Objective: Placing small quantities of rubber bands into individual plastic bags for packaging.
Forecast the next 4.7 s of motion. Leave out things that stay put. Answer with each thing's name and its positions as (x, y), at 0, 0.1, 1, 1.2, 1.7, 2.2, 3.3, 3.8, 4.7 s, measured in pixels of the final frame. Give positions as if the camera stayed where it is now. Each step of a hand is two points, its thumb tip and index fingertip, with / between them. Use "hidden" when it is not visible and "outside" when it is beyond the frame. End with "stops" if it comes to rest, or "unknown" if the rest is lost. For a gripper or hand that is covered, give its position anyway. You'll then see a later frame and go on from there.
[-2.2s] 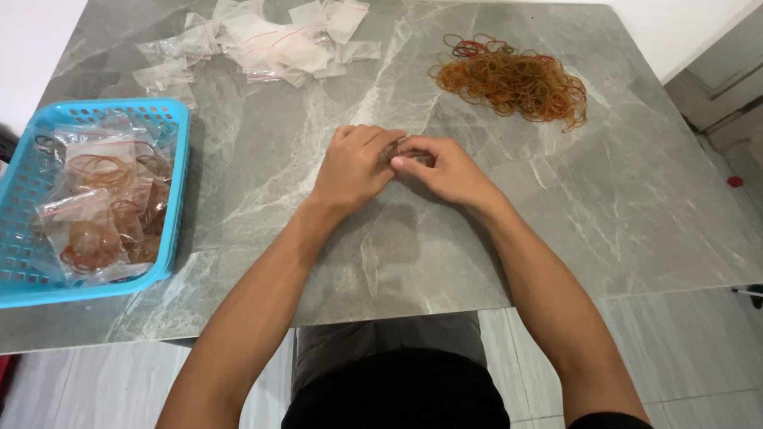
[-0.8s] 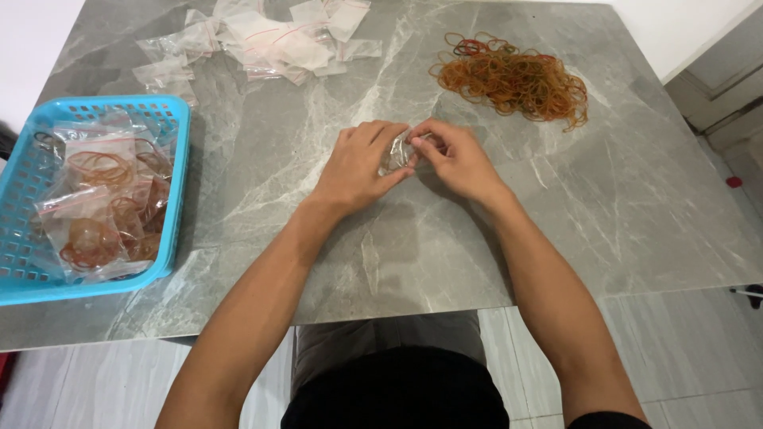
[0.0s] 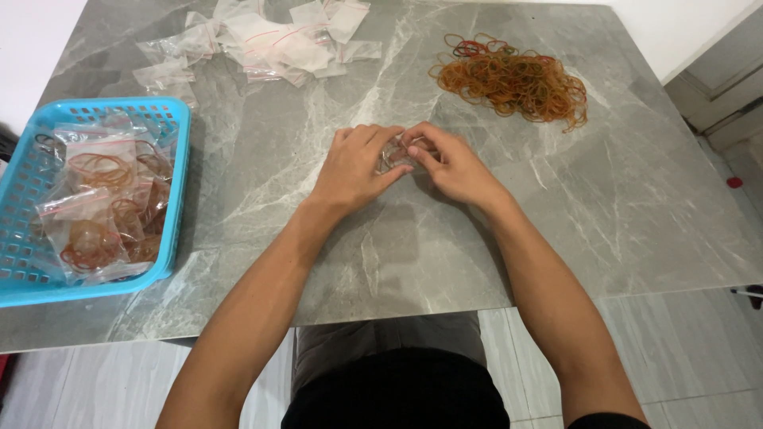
small bunch of amber rubber bands: hidden hidden hidden hidden (507, 94) (457, 119) (431, 132) (414, 135) hidden
left hand: (407, 169)/(403, 130) (405, 167)/(402, 132) (396, 153)/(394, 127) (394, 154)/(393, 129) (395, 152)/(394, 130) (395, 153)/(393, 131) (398, 156)/(398, 132) (401, 155)/(401, 125) (391, 127)/(393, 118)
right hand: (409, 146)/(396, 140) (408, 148)/(396, 141) (496, 122)/(503, 108) (497, 120)/(503, 115) (504, 97)/(507, 98) (453, 117)/(454, 110) (431, 123)/(432, 120) (412, 130)/(421, 124) (411, 148)/(412, 142)

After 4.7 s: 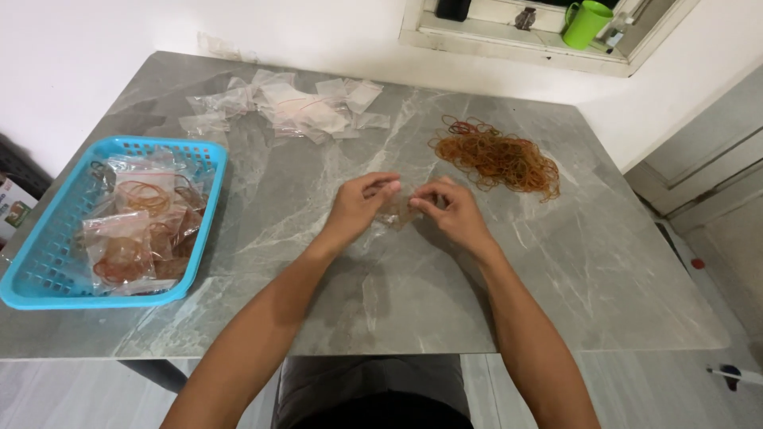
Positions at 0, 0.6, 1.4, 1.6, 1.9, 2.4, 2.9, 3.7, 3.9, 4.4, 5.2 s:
small clear zip bag: (396, 210) (393, 211) (391, 221) (392, 221) (391, 214) (388, 216) (388, 208) (161, 235) (163, 244) stops
small clear zip bag: hidden hidden hidden hidden hidden hidden hidden hidden hidden (340, 141) (358, 164)
left hand: (397, 184)/(398, 177) (393, 185)/(394, 185) (404, 195)/(402, 193) (403, 195)/(402, 196) (396, 187)/(394, 191) (392, 184)/(389, 194) (389, 184)/(385, 193) (393, 203)/(379, 222) (387, 210)/(373, 224) (378, 226)/(369, 229) (345, 161)/(350, 168)
right hand: (412, 203)/(413, 198) (407, 202)/(407, 190) (405, 204)/(405, 201) (409, 202)/(409, 205) (408, 207)/(409, 215) (404, 213)/(408, 226) (395, 204)/(389, 201) (168, 213)/(161, 191) (249, 149)/(239, 131) (341, 146)/(344, 144) (362, 153)/(367, 148)

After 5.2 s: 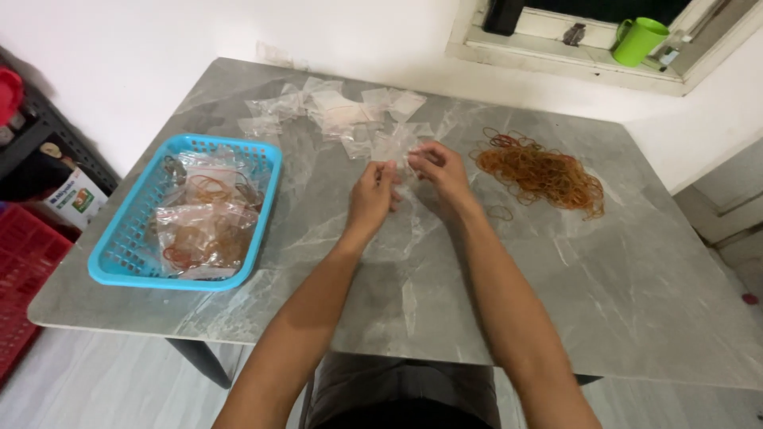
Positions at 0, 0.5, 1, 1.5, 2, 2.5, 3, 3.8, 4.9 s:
small clear zip bag: (403, 167) (440, 196) (435, 205) (441, 202) (438, 204) (436, 200) (440, 198) (446, 201) (446, 201)
left hand: (392, 164)/(395, 171) (422, 190)/(426, 187) (443, 196)/(445, 194) (435, 195)/(433, 196) (435, 207)/(440, 201) (436, 207)/(436, 200) (431, 201)/(430, 195) (446, 209)/(457, 181) (449, 215)/(453, 184)
right hand: (408, 157)/(412, 152) (461, 188)/(466, 179) (437, 199)/(443, 188) (449, 198)/(450, 189) (441, 202)/(440, 194) (437, 203)/(438, 190) (448, 202)/(445, 189) (452, 199)/(451, 187) (457, 196)/(455, 192)

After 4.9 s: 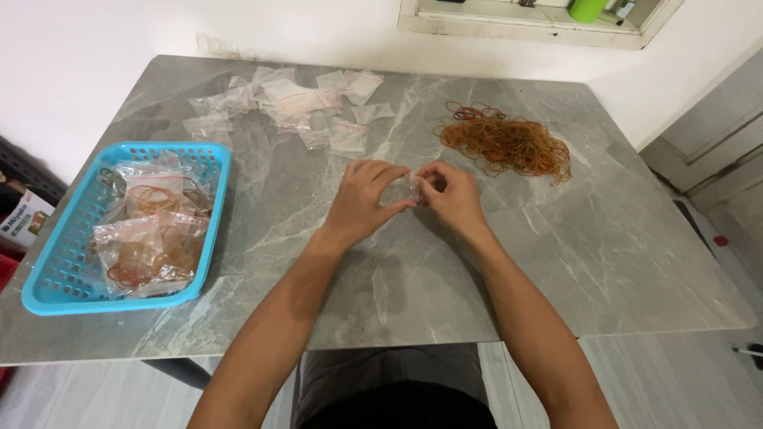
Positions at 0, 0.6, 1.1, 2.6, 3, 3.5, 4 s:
amber rubber band: (468, 188) (468, 188) (465, 191) (412, 194) (409, 190) hidden hidden
left hand: (410, 202)/(410, 170) (400, 189)/(400, 169) (400, 193)/(402, 173) (405, 197)/(410, 178) stops
right hand: (417, 181)/(415, 178) (476, 187)/(485, 184) (463, 191)/(467, 191) (410, 189)/(400, 196) (411, 180)/(404, 187) (410, 191)/(411, 183) (405, 183)/(392, 202)

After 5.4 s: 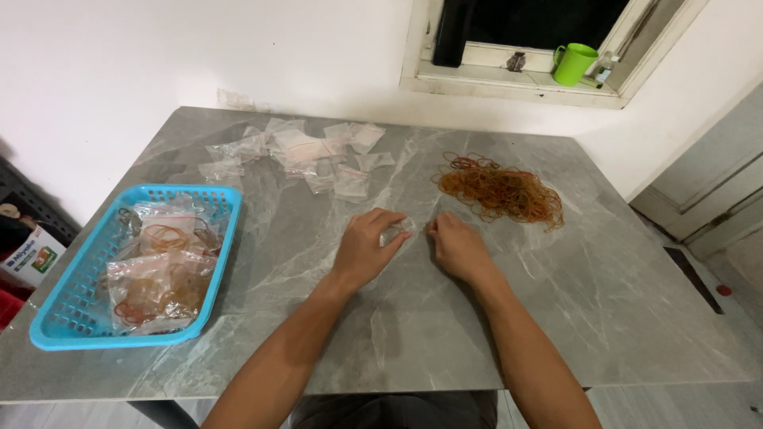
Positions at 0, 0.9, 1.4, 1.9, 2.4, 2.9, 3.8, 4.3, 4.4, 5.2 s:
amber rubber band: (428, 230) (405, 238) hidden hidden hidden hidden hidden hidden hidden hidden
amber rubber band: hidden hidden hidden hidden hidden hidden hidden hidden (493, 221) (454, 223)
left hand: (407, 234)/(407, 216) (406, 241)/(412, 220) (405, 236)/(409, 216) (404, 234)/(408, 213) (405, 235)/(409, 214) (407, 240)/(412, 215) (413, 244)/(409, 214) (394, 226)/(395, 209) (397, 229)/(400, 212) (401, 235)/(406, 218)
right hand: (431, 233)/(435, 235) (409, 242)/(397, 242) (406, 236)/(402, 229) (405, 237)/(404, 222) (411, 234)/(408, 221) (408, 233)/(401, 229) (417, 230)/(406, 218) (485, 226)/(489, 216) (494, 226)/(497, 222) (458, 222)/(453, 218)

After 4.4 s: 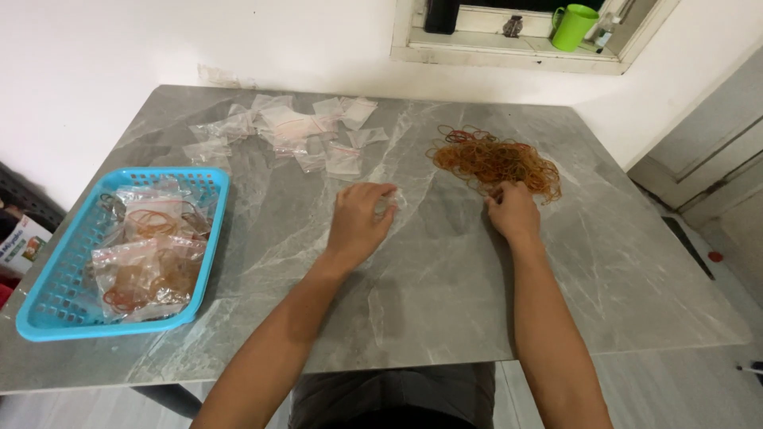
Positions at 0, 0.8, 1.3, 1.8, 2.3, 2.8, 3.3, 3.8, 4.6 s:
small clear zip bag: (390, 201) (396, 207) (396, 207) (396, 209) (404, 209) (399, 212) (408, 204) stops
amber rubber band: (490, 195) (451, 198) (448, 198) (452, 206) (417, 204) (402, 212) hidden hidden hidden
left hand: (392, 207)/(395, 189) (396, 212)/(401, 195) (395, 211)/(400, 196) (395, 213)/(400, 198) (399, 214)/(403, 197) (405, 218)/(408, 197) (401, 221)/(402, 190) (411, 222)/(392, 183) (389, 197)/(383, 182)
right hand: (491, 200)/(494, 196) (454, 197)/(449, 193) (452, 207)/(453, 193) (454, 205)/(454, 207) (418, 204)/(418, 198) (408, 210)/(402, 230) (421, 193)/(425, 214) (419, 195)/(417, 188) (423, 191)/(415, 184)

